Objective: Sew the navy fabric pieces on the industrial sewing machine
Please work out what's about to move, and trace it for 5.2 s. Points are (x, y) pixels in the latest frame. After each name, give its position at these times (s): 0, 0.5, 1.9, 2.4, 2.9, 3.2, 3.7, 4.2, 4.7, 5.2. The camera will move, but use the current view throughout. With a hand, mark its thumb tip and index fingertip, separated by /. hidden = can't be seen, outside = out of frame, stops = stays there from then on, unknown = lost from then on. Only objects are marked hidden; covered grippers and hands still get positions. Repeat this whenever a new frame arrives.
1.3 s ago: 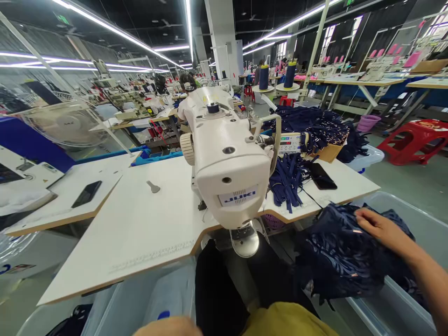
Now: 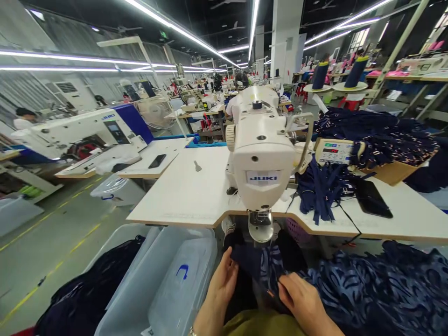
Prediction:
navy patterned fabric piece: (262, 265) (260, 254) (276, 244) (270, 240) (265, 236) (270, 241) (271, 243) stops
left hand: (231, 246)/(238, 249) (264, 277)/(276, 272) (260, 243)/(267, 230) unknown
right hand: (283, 282)/(276, 281) (266, 267)/(265, 280) (279, 222)/(280, 225) unknown

